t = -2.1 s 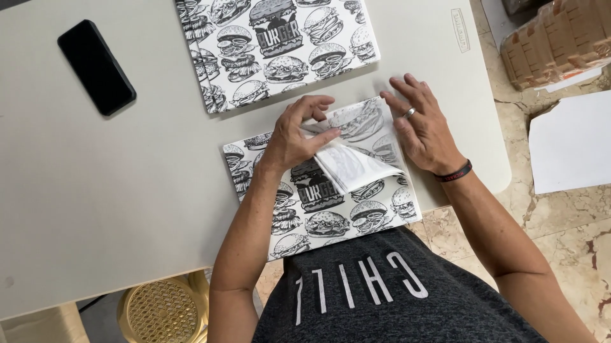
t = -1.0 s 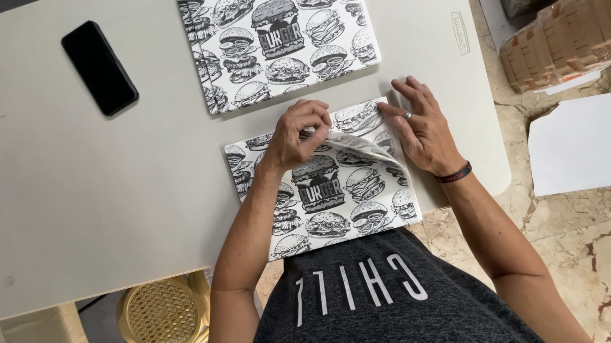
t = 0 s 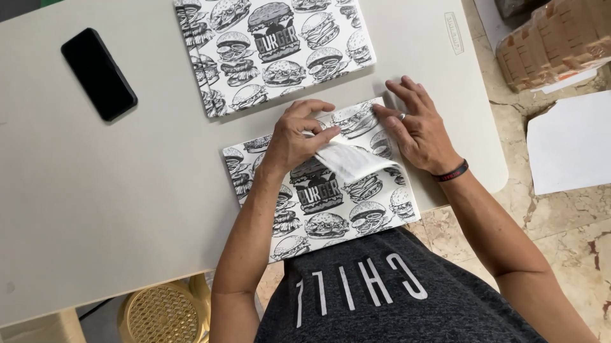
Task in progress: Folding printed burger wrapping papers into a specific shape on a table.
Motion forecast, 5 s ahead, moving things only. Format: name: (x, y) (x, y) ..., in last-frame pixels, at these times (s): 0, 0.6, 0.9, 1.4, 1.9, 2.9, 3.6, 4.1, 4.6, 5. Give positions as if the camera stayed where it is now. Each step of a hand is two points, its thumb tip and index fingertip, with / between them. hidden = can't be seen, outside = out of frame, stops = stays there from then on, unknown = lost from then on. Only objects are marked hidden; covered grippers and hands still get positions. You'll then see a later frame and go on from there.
left hand: (338, 130)/(322, 141) (331, 125)/(323, 138) (339, 127)/(319, 140) (333, 121)/(327, 136) (336, 128)/(323, 134) (338, 128)/(326, 119) (338, 126)/(328, 122) (337, 123)/(325, 139) stops

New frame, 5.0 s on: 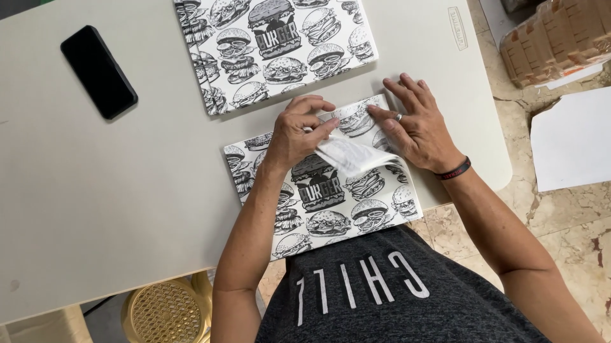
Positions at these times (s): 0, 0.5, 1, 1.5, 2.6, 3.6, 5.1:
left hand: (337, 122)/(325, 136) (336, 121)/(324, 140) (338, 124)/(323, 134) (338, 131)/(331, 127) (338, 130)/(325, 141) (327, 122)/(332, 105) (340, 129)/(326, 136)
right hand: (385, 123)/(369, 108) (393, 117)/(375, 105) (389, 121)/(370, 104) (399, 116)/(381, 91) (388, 117)/(374, 103) (399, 114)/(380, 100) (385, 124)/(368, 108)

